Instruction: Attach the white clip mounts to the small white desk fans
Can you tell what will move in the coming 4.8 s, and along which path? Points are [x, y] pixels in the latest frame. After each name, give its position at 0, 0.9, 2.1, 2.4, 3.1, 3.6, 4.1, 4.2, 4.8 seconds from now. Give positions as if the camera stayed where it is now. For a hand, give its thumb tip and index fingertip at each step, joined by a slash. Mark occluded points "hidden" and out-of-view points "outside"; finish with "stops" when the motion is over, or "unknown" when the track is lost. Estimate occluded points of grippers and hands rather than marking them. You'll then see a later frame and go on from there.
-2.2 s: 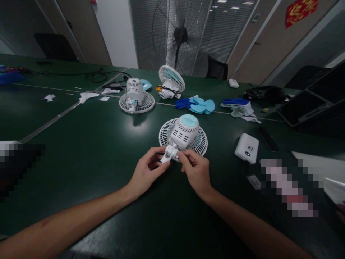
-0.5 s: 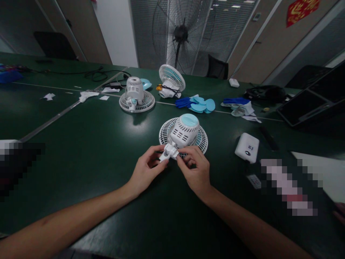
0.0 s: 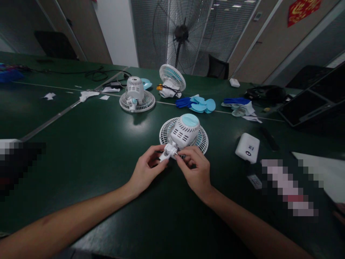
left hand: [168, 161]/[167, 149] [170, 156]/[168, 151] [171, 154]/[167, 150] stops

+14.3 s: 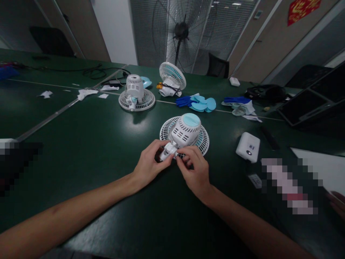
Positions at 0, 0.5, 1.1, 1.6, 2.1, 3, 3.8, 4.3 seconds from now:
right hand: [180, 157]/[177, 153] [179, 157]/[177, 153] [178, 156]/[178, 153] [181, 155]/[178, 157] [181, 156]/[178, 155] [181, 157]/[177, 155] [187, 156]/[181, 152] [188, 158]/[179, 154]

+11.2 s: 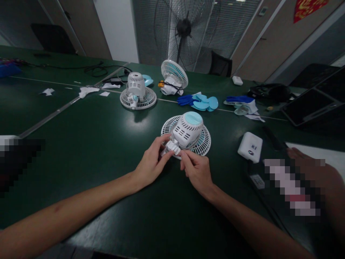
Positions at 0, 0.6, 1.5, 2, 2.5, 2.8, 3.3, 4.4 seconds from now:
small white fan with light-blue cap and clip mount: [186, 134] [160, 142] [81, 98] stops
small white fan without cap: [138, 92] [138, 92] [138, 92] [138, 92] [141, 92] [138, 94] [163, 110] [166, 137]
small light-blue screw knob: [135, 98] [135, 98] [135, 98] [135, 98] [135, 98] [135, 98] [135, 98] [192, 153]
left hand: [171, 153]/[174, 140] [135, 157]/[138, 149] [75, 109]/[59, 101] [138, 103]/[137, 94] [141, 101]/[136, 97] [135, 103]/[136, 100] [152, 120]/[155, 119] [141, 129]/[145, 123]
right hand: [181, 154]/[177, 159] [186, 159]/[179, 158] [183, 158]/[176, 158] [184, 159]/[176, 159] [183, 159]/[175, 159] [182, 158]/[175, 158] [183, 157]/[176, 154] [194, 159]/[185, 144]

